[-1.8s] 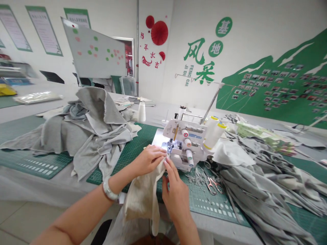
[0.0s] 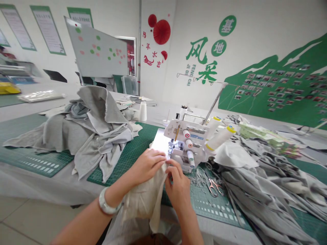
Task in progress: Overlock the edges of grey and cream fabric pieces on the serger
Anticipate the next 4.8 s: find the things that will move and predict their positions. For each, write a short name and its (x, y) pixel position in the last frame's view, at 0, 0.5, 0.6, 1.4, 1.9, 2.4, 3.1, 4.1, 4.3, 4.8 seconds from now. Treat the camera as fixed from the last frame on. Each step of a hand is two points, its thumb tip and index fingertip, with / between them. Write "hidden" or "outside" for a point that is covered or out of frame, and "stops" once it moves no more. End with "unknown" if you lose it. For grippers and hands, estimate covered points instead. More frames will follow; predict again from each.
cream fabric piece: (145, 195) (146, 195) (146, 193) (156, 179) (157, 175) (157, 155) (158, 151) (157, 145) (157, 144) (158, 142)
right hand: (171, 174)/(165, 173) (170, 185)/(163, 183) (169, 186)/(163, 186) (166, 192)/(161, 194) (163, 198)/(158, 199) (162, 189)/(158, 194) (163, 181)/(161, 177) (163, 180)/(165, 162) (164, 178)/(165, 161) (165, 175)/(165, 156)

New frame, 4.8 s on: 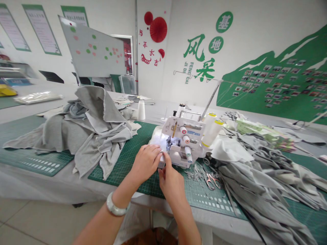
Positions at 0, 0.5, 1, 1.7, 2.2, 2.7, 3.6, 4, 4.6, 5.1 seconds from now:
cream fabric piece: (156, 139) (156, 140) (152, 165) (153, 163) (153, 163) (153, 162) (155, 167) (154, 166) (151, 166) (148, 167)
copper-handled scissors: (211, 178) (211, 178) (211, 178) (211, 178) (211, 178) (211, 178) (211, 180) (209, 179) (227, 178) (219, 181)
left hand: (161, 154)/(163, 151) (158, 154)/(159, 158) (164, 157)/(165, 161) (175, 121)/(174, 121) (176, 125)/(177, 125) (172, 114)/(173, 120) (157, 149)/(160, 150) (157, 149)/(160, 150) (152, 149)/(155, 152) (148, 147)/(148, 148)
right hand: (163, 171)/(164, 153) (160, 170)/(162, 152) (158, 169)/(159, 156) (157, 170)/(159, 156) (156, 170)/(159, 156) (156, 170)/(159, 156) (217, 187)/(216, 185) (214, 186)/(218, 187) (224, 186)/(222, 188) (217, 191)/(221, 193)

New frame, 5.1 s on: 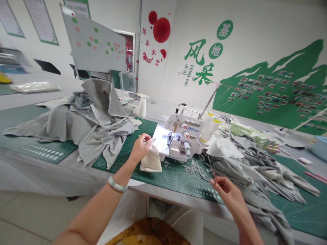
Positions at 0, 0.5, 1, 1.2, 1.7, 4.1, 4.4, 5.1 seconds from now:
cream fabric piece: (151, 158) (140, 162) (142, 180) (138, 183) (117, 104) (103, 133) stops
copper-handled scissors: (213, 173) (184, 167) (160, 169) (176, 165) (201, 169) (208, 168) stops
grey fabric piece with white reverse: (224, 148) (224, 148) (224, 148) (224, 148) (224, 148) hidden (169, 192) (147, 180)
left hand: (151, 140)/(150, 141) (149, 143)/(145, 149) (153, 168)/(150, 177) (149, 174)/(144, 183) (120, 87)/(119, 94) (176, 196)/(173, 156) (148, 176)/(151, 172) (155, 154)/(151, 157)
right hand: (211, 180)/(214, 183) (182, 178)/(183, 182) (159, 174)/(162, 180) (173, 173)/(175, 180) (194, 174)/(193, 177) unknown

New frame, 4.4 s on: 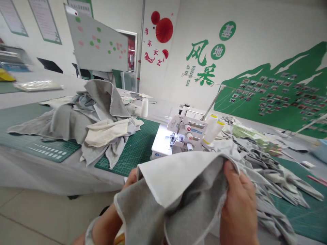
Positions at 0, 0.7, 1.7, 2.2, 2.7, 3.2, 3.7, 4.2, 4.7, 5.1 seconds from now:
grey fabric piece with white reverse: (174, 194) (155, 181) (154, 182) (159, 190) (165, 186) (134, 165) (133, 159) (133, 156) (135, 155) (141, 161)
left hand: (153, 177)/(156, 173) (160, 156)/(156, 158) (138, 176)/(136, 177) (131, 154)/(130, 153) (153, 194)/(148, 193) (119, 115)/(122, 115) (168, 154)/(173, 148) (169, 154)/(173, 149) (171, 152)/(173, 146) (161, 124)/(163, 126)
right hand: (225, 166)/(210, 164) (167, 160)/(162, 158) (179, 159)/(176, 159) (179, 173)/(179, 163) (180, 150)/(177, 153) (174, 145)/(172, 148) (171, 149)/(176, 146) (171, 156)/(170, 149) (171, 154)/(170, 148) (171, 153)/(168, 151)

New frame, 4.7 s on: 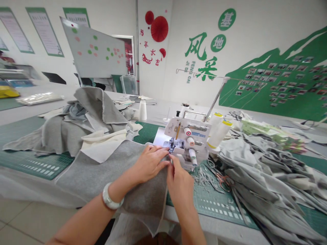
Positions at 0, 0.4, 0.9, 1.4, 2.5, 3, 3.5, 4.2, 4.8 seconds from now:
grey fabric piece with white reverse: (118, 176) (126, 182) (131, 183) (129, 185) (113, 179) (112, 179) (112, 176) (112, 174) (112, 172)
left hand: (169, 162)/(171, 154) (156, 129)/(158, 132) (180, 120)/(177, 122) (175, 117)/(172, 123) (166, 159)/(171, 155) (166, 158)/(170, 155) (165, 155)/(170, 152) stops

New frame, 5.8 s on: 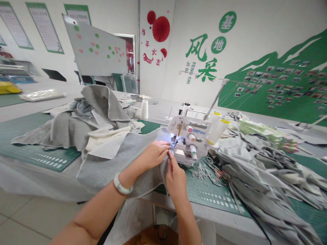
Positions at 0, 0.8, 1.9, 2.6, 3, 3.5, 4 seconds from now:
grey fabric piece with white reverse: (121, 160) (121, 158) (122, 155) (123, 154) (123, 154) (122, 152) (122, 152)
left hand: (168, 150)/(173, 149) (167, 152)/(172, 152) (170, 146)/(171, 149) (170, 147)/(173, 150) (169, 151)/(172, 146) (165, 149)/(170, 143) (165, 147)/(170, 141)
right hand: (170, 162)/(168, 152) (170, 162)/(168, 152) (160, 163)/(163, 153) (152, 165)/(160, 156) (152, 167)/(157, 158) (165, 164)/(159, 160) (163, 165)/(165, 152)

